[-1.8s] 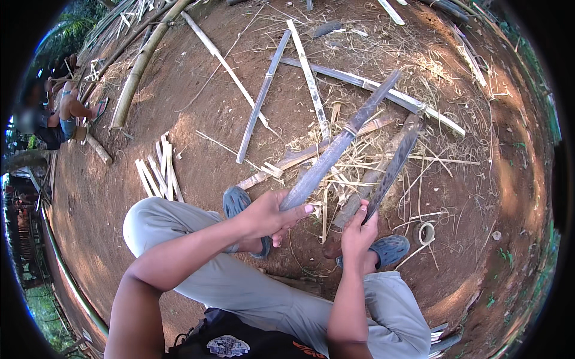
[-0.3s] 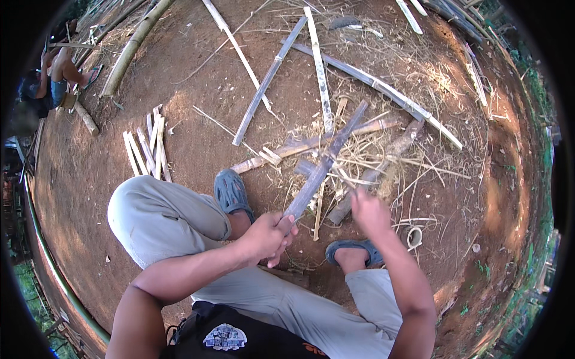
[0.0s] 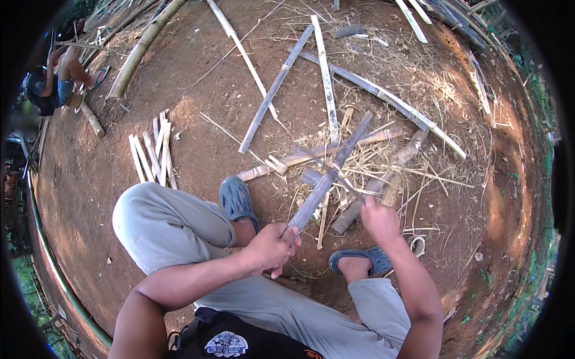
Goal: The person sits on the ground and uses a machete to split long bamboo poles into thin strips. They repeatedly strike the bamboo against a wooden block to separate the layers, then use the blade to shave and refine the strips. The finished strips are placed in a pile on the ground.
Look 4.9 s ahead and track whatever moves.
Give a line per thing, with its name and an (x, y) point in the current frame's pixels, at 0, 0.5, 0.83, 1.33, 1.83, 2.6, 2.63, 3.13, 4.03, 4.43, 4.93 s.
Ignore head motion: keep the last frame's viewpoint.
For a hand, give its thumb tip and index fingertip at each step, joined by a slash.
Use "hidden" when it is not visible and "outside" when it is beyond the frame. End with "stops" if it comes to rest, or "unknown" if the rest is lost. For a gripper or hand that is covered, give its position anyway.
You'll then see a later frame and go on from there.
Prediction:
machete with wooden handle: (347, 183) (358, 171) (349, 187) (333, 194) (325, 189) (328, 198) (327, 195) (321, 201) (326, 177) (310, 203) (311, 198)
split bamboo slat with dark skin: (332, 171) (331, 171) (332, 170) (332, 168) (332, 169) (334, 173) (334, 172) (331, 175) (320, 187) (322, 185) (322, 183)
left hand: (297, 230)/(295, 246) (294, 232)/(290, 247) (294, 233)/(292, 248) (294, 228)/(296, 245) (293, 228)/(294, 244) (297, 231)/(296, 248) (296, 231)/(296, 248) (291, 236)/(292, 254) (281, 240)/(283, 260) stops
right hand: (363, 203)/(369, 202) (362, 197)/(368, 199) (356, 210)/(364, 211) (359, 212)/(365, 209) (360, 205)/(360, 202) (363, 203)/(365, 200) (362, 203)/(364, 200) (345, 218)/(351, 212) (339, 192)/(347, 196) (336, 209)/(336, 201) (339, 201)/(342, 198)

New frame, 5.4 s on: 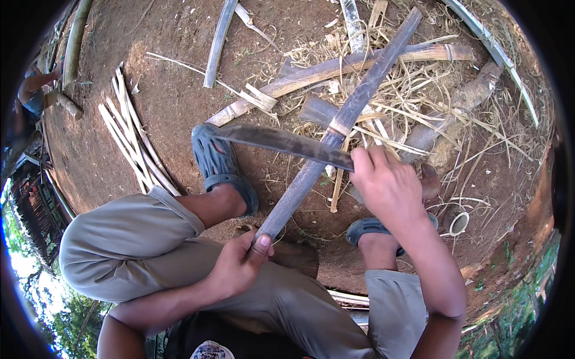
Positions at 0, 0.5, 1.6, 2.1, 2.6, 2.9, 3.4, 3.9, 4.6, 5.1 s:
machete with wooden handle: (316, 151) (300, 177) (288, 216) (409, 66) (350, 98) (392, 95) hidden outside (368, 257) (506, 175)
split bamboo slat with dark skin: (337, 132) (337, 131) (333, 134) (331, 135) (322, 129) (347, 129) outside hidden (406, 293) (359, 302)
left hand: (269, 240)/(268, 255) (268, 241)/(265, 246) (261, 251)/(254, 248) (260, 253)/(253, 252) (246, 240)/(239, 243) (254, 270)/(242, 246) unknown
right hand: (367, 157)/(374, 155) (346, 195)/(349, 189) (343, 197)/(345, 200) (420, 111)/(417, 111) (325, 127)/(343, 140) (336, 124)/(346, 146) unknown

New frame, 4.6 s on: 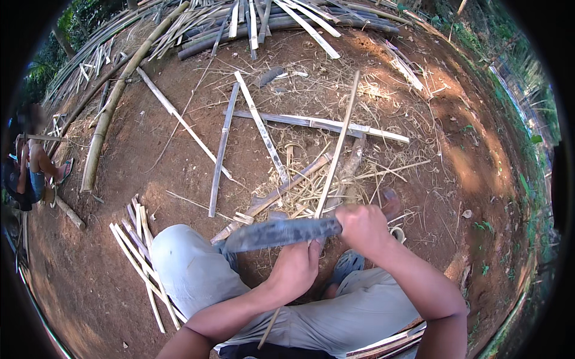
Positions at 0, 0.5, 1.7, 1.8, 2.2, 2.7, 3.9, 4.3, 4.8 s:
machete with wooden handle: (310, 230) (343, 179) (295, 218) (289, 229) (292, 230) (310, 189) (375, 129) (398, 131) (273, 233)
split bamboo slat with dark skin: (317, 215) (312, 236) (299, 218) (301, 217) (303, 218) (296, 223) (311, 244) (306, 243) (282, 222)
left hand: (320, 245)/(313, 250) (315, 252)/(304, 253) (312, 230)/(299, 219) (312, 235)/(299, 223) (315, 241)/(305, 233) (310, 240)/(301, 226) (312, 272)/(308, 259) (304, 276)/(301, 264) (293, 241)/(294, 244)
right hand: (347, 213)/(349, 214) (367, 196)/(365, 197) (328, 224)/(330, 222) (322, 231)/(324, 230) (325, 223)/(329, 222) (343, 195)/(343, 197) (386, 155)/(385, 154) (393, 154)/(396, 155) (310, 227)/(311, 226)

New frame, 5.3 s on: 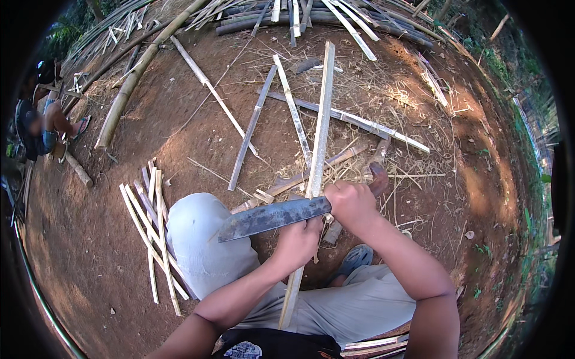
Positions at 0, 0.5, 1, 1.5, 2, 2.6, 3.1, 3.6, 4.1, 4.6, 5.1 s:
machete with wooden handle: (298, 210) (344, 147) (344, 157) (390, 134) (406, 143) (380, 99) (349, 181) (341, 181) (399, 135) (406, 136) (425, 133)
split bamboo slat with dark skin: (313, 192) (324, 201) (326, 209) (318, 216) (296, 199) (343, 134) (370, 177) (353, 167) (352, 208) (350, 209) (339, 167)
left hand: (318, 215)/(319, 223) (326, 218)/(325, 222) (326, 231)/(327, 235) (310, 244)/(307, 247) (287, 237)/(287, 242) (337, 149)/(337, 155) (365, 195)/(362, 203) (350, 198)/(343, 207) (348, 221)/(339, 226) (340, 222)/(333, 236) (334, 186)/(336, 197)
right hand: (332, 196)/(336, 198) (366, 164)/(366, 169) (372, 167)/(370, 170) (383, 171)/(383, 172) (409, 162)/(409, 161) (381, 133)/(385, 136) (372, 189)/(376, 191) (374, 175)/(375, 179) (406, 161)/(404, 163) (413, 166)/(411, 162) (407, 151)/(410, 159)

